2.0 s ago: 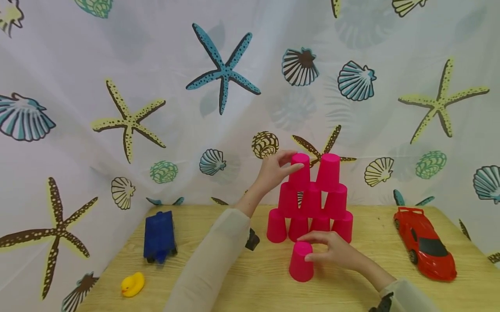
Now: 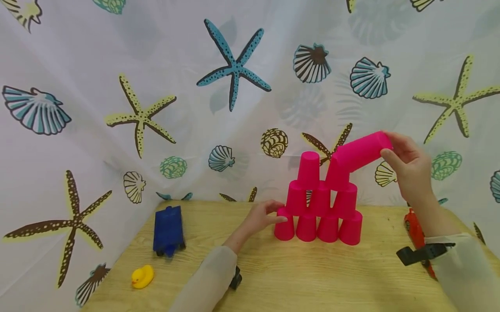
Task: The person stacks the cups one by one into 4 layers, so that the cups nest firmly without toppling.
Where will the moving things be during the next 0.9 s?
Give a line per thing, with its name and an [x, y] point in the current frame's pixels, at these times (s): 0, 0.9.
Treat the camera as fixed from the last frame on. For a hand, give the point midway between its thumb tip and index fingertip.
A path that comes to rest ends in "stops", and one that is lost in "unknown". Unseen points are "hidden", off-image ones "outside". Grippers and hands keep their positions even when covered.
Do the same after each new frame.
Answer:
pink plastic cup: [362, 152] [334, 138]
right hand: [355, 142] [318, 126]

